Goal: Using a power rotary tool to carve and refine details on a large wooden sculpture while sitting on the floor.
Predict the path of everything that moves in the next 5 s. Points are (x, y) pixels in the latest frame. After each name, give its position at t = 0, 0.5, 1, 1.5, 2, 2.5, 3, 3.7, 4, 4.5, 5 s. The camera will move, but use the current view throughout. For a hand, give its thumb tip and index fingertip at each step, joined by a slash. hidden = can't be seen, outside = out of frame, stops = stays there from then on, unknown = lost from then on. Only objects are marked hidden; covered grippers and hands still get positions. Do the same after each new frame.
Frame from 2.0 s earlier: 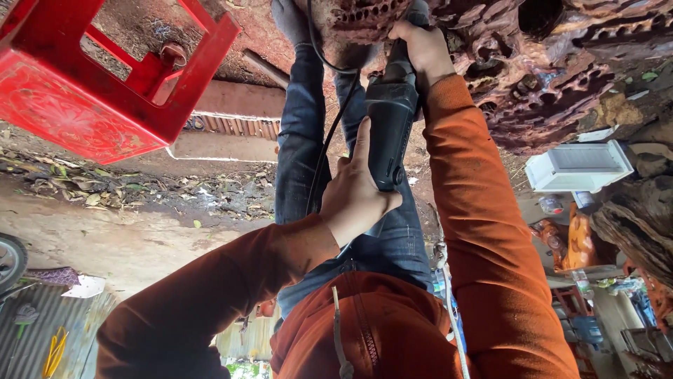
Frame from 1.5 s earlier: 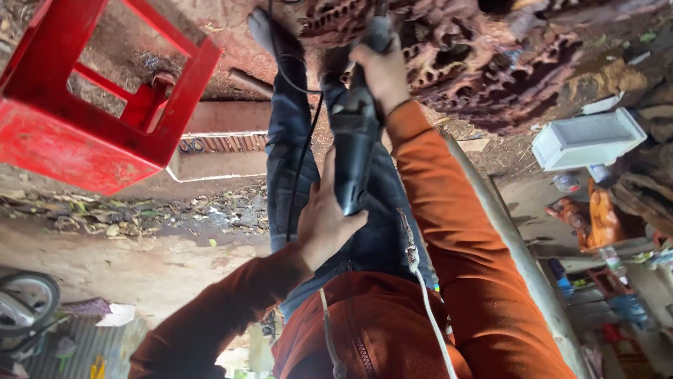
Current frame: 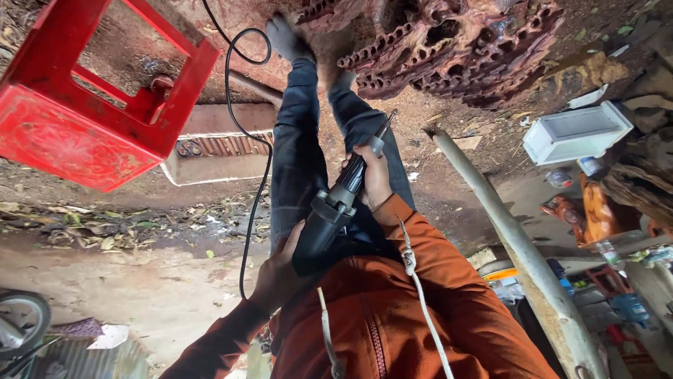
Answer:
black electric die grinder: (338, 203) (379, 199) (417, 198) (447, 176) (462, 153) (466, 150) (461, 156) (456, 157) (455, 160) (460, 159) (465, 144)
left hand: (321, 273)/(304, 217) (369, 265)/(348, 214) (422, 261)/(393, 216) (464, 255)/(424, 195) (493, 235)/(442, 177) (504, 227)/(450, 178) (498, 234)/(447, 184) (482, 236)/(437, 184) (488, 236)/(441, 188) (488, 235)/(442, 186) (492, 226)/(444, 172)
right hand: (355, 148)/(360, 148) (393, 143)/(398, 143) (417, 142)/(424, 138) (443, 109)/(452, 103) (446, 91)/(447, 88) (439, 91)/(445, 93) (438, 100)/(453, 88) (436, 99)/(448, 92) (434, 106)/(445, 98) (440, 103)/(448, 96) (445, 79)/(450, 77)

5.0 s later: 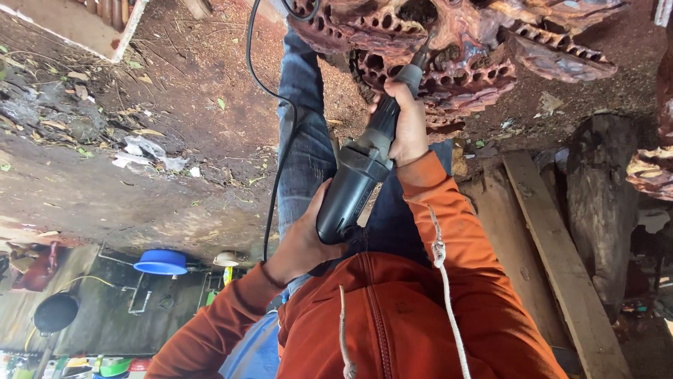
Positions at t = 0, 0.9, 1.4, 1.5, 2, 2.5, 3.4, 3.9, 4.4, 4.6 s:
black electric die grinder: (368, 158) (361, 159) (353, 166) (351, 164) (347, 166) (344, 168) (334, 165) (334, 164) (338, 154) (341, 141)
left hand: (352, 248)/(334, 174) (344, 250)/(330, 174) (342, 254)/(323, 185) (343, 252)/(323, 183) (346, 254)/(322, 187) (349, 255)/(325, 190) (344, 247)/(315, 186) (345, 248)/(316, 187) (345, 248)/(310, 179) (358, 237)/(317, 163)
right hand: (385, 84)/(387, 85) (378, 90)/(393, 90) (364, 102)/(378, 102) (362, 100)/(375, 100) (353, 103)/(368, 102) (349, 105)/(366, 103) (334, 99)/(352, 96) (336, 100)/(352, 97) (342, 92)/(348, 98) (346, 81)/(349, 88)

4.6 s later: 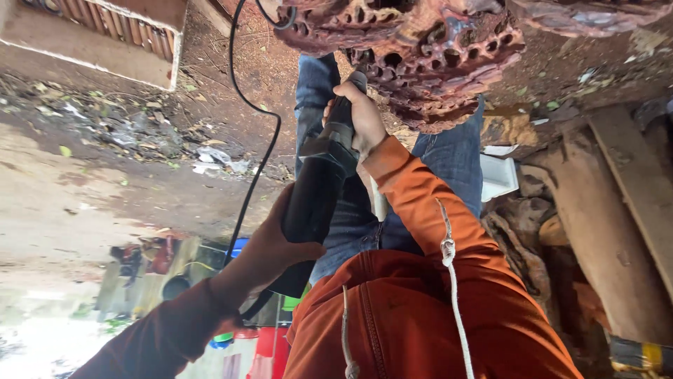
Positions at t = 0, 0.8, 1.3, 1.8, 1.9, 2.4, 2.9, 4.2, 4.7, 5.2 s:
black electric die grinder: (329, 155) (343, 138) (346, 142) (340, 177) (338, 183) (348, 161) (345, 157) (384, 32) (349, 57) (318, 80)
left hand: (340, 255)/(304, 181) (373, 235)/(321, 171) (372, 235)/(323, 171) (335, 287)/(309, 210) (330, 291)/(305, 216) (340, 268)/(320, 195) (350, 258)/(322, 183) (400, 175)/(385, 63) (359, 189)/(308, 93) (296, 214)/(284, 104)
right hand: (333, 90)/(339, 96) (339, 76)/(342, 85) (341, 80)/(346, 88) (346, 105)/(344, 104) (345, 110)/(343, 110) (351, 82)/(352, 84) (340, 80)/(351, 85) outside outside outside

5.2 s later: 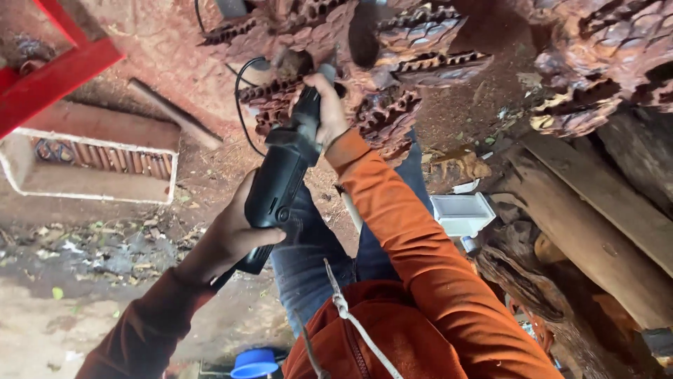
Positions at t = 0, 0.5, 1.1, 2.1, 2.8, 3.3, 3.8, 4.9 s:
black electric die grinder: (293, 144) (290, 148) (288, 191) (311, 247) (306, 228) (291, 175) (291, 163) (286, 163)
left hand: (291, 233)/(271, 163) (290, 234)/(271, 166) (275, 290)/(255, 220) (271, 307)/(269, 259) (263, 289)/(260, 243) (240, 243)/(249, 180) (229, 214)/(247, 161) (216, 209)/(239, 157)
right hand: (305, 80)/(304, 87) (299, 82)/(301, 88) (296, 130)/(297, 122) (352, 202)/(348, 202) (345, 183)/(340, 183) (335, 135)/(334, 139) (338, 130)/(337, 132) (337, 135)/(342, 138)

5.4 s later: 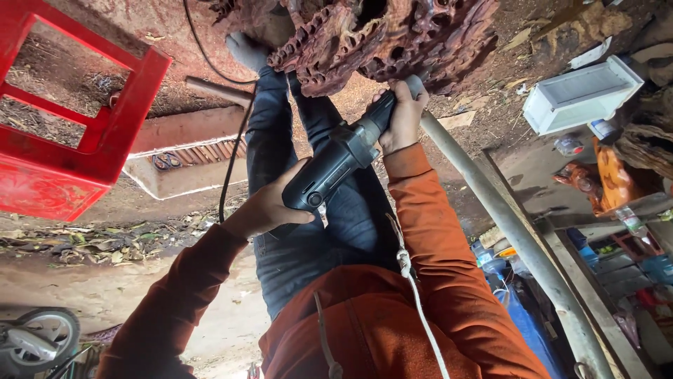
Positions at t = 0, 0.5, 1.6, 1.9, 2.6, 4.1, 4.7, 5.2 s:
black electric die grinder: (355, 144) (357, 140) (362, 137) (362, 138) (347, 152) (353, 149) (349, 149) (334, 163)
left hand: (322, 222)/(318, 159) (321, 220)/(315, 159) (313, 217)/(313, 155) (313, 216)/(315, 153) (321, 233)/(313, 172) (301, 220)/(307, 158) (298, 220)/(302, 158) (296, 242)/(288, 181)
right hand: (391, 82)/(411, 85) (394, 75)/(409, 78) (404, 74)/(406, 70) (409, 73)/(407, 69) (379, 85)/(397, 81) (404, 92)/(401, 96) (397, 92)/(397, 94) (375, 103)/(371, 101)

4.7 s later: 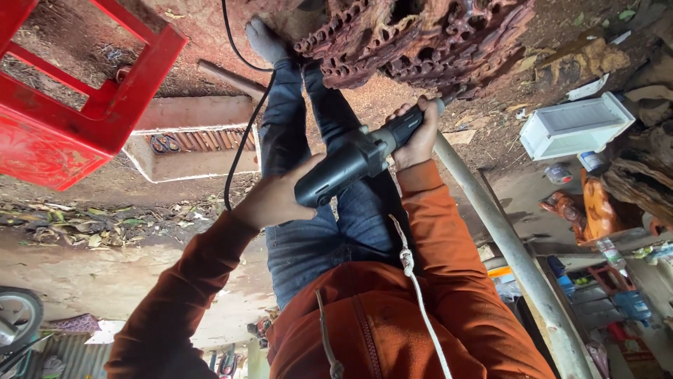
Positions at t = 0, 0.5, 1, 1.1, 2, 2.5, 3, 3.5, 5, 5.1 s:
black electric die grinder: (370, 151) (353, 163) (284, 143) (264, 137) (185, 88) outside outside outside outside outside
left hand: (317, 216)/(325, 155) (312, 237)/(308, 177) (225, 211)/(225, 163) (199, 206)/(199, 157) (105, 185)/(112, 114) outside outside outside outside outside
right hand: (420, 101)/(419, 103) (399, 109)/(394, 107) (332, 93)/(327, 95) (315, 84)/(309, 86) (242, 13)/(240, 16) outside outside outside outside outside

